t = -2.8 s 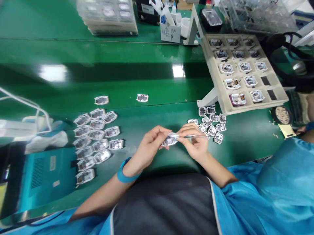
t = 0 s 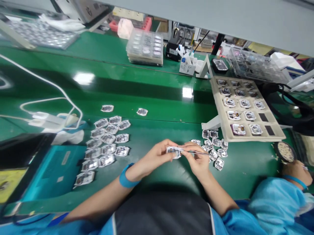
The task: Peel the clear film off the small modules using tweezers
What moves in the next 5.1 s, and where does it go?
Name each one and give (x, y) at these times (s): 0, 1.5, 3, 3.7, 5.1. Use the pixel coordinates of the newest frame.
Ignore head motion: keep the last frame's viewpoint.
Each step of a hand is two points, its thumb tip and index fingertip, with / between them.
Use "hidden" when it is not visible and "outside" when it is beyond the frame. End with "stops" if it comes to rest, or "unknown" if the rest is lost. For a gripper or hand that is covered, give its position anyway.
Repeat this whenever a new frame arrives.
metal tweezers: (195, 152) (198, 146) (196, 152) (196, 151) (198, 148)
small white-framed module: (174, 152) (155, 113) stops
small white-framed module: (142, 112) (158, 128) (180, 151) stops
left hand: (178, 155)/(179, 150) (159, 124)/(158, 122) (179, 151)/(181, 146) (180, 149)/(182, 148) (178, 156)/(180, 148)
right hand: (183, 151)/(182, 151) (189, 144)/(189, 143) (184, 152)/(185, 150) (186, 150)/(186, 150) (187, 148)/(187, 148)

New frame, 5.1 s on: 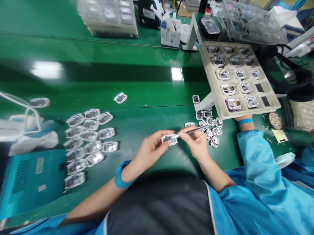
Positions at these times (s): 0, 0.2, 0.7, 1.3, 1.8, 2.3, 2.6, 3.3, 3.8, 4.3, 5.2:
metal tweezers: (191, 131) (192, 131) (192, 132) (191, 139) (190, 136) (191, 132) (191, 132) (191, 134) (190, 135) (190, 135) (193, 142)
left hand: (171, 142)/(173, 134) (171, 142)/(174, 134) (172, 142)/(173, 134) (173, 135)/(174, 132) (171, 135)/(175, 134) (171, 139)/(174, 134) (172, 141)/(175, 135) (172, 144)/(177, 137) (171, 138)/(175, 136) (171, 134)/(172, 136) (172, 134)/(172, 138)
right hand: (180, 133)/(180, 133) (180, 133)/(181, 133) (180, 134)/(181, 134) (178, 138)/(178, 138) (177, 138)/(177, 138) (177, 134)/(178, 134) (178, 134)/(179, 135) (179, 137)/(180, 137) (179, 137)/(179, 136) (178, 135)/(178, 135) (178, 142)/(179, 142)

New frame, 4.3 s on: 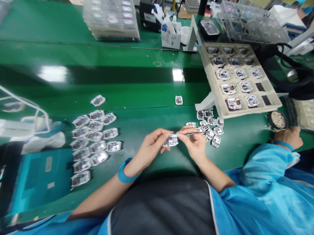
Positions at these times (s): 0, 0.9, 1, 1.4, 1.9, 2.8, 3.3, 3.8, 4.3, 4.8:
metal tweezers: (190, 134) (193, 141) (192, 139) (192, 138) (192, 138) (195, 142) (191, 142) (178, 129) (175, 135) (170, 139)
small white-framed module: (170, 140) (170, 142) (170, 142) (170, 141) (170, 141) (170, 141) (159, 161) (137, 147) (141, 116) (137, 98)
left hand: (172, 133)/(173, 136) (174, 134)/(173, 137) (174, 134)/(173, 138) (175, 134)/(173, 137) (175, 134)/(174, 138) (174, 138)/(175, 136) (173, 150)/(173, 139) (156, 134)/(154, 128) (150, 110)/(148, 107) (147, 99)/(138, 94)
right hand: (179, 134)/(179, 134) (179, 141)/(180, 141) (180, 139)/(180, 139) (179, 138)/(178, 138) (180, 138)/(180, 138) (178, 139)/(178, 140) (177, 143)/(177, 143) (171, 129)/(172, 128) (166, 137)/(166, 136) (162, 143)/(161, 142)

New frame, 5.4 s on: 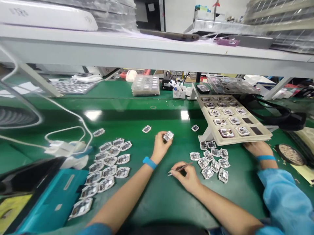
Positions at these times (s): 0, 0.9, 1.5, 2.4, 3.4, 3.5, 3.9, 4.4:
metal tweezers: (179, 169) (182, 166) (182, 160) (182, 160) (185, 159) (184, 159) (186, 157) (185, 156)
small white-framed module: (168, 136) (163, 163) (164, 166) (165, 164) (166, 164) stops
left hand: (171, 139)/(168, 134) (171, 165)/(172, 156) (170, 171)/(173, 165) (171, 167)/(172, 163) (170, 163)/(172, 164) (170, 162)/(172, 163) (172, 166)/(170, 162) (173, 167)/(172, 163)
right hand: (171, 171)/(171, 171) (171, 166)/(171, 166) (172, 163)/(173, 162) (172, 163)/(173, 162) (174, 162)/(174, 161) (173, 163)/(174, 162) (175, 160)/(177, 160) (174, 160)/(176, 160)

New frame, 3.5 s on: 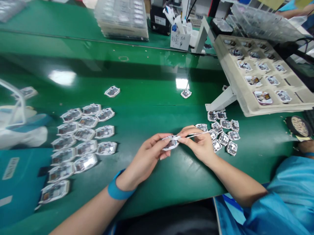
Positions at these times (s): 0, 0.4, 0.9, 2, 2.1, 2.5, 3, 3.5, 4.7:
left hand: (174, 139)/(174, 138) (176, 142)/(172, 137) (177, 144)/(174, 138) (178, 147)/(174, 138) (178, 147)/(174, 137) (175, 140)/(173, 136) (173, 138)/(172, 136) (171, 139)/(175, 137) (174, 146)/(177, 139)

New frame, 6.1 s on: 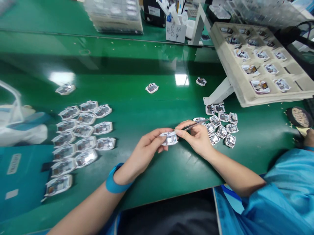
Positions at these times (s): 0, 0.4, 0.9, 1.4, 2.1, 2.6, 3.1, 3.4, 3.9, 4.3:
metal tweezers: (190, 127) (192, 127) (188, 131) (194, 141) (189, 131) (188, 132) (190, 130) (191, 134) (192, 130) (191, 141)
small white-framed module: (169, 138) (168, 138) (167, 141) (165, 143) (166, 143) (166, 143) (167, 141) (165, 139) (166, 134) (165, 109)
left hand: (169, 135)/(173, 131) (165, 131)/(170, 132) (167, 132)/(170, 135) (168, 134)/(169, 137) (170, 134)/(171, 138) (170, 134)/(170, 139) (171, 137)/(173, 135) (169, 135)/(171, 135) (174, 141)/(168, 131) (169, 113)/(166, 107)
right hand: (176, 131)/(176, 129) (177, 130)/(178, 128) (175, 135)/(175, 134) (174, 142)/(173, 142) (175, 135)/(176, 134) (175, 136)/(176, 135) (176, 134)/(177, 133) (176, 136)/(175, 136) (177, 132)/(176, 131) (174, 142)/(174, 141)

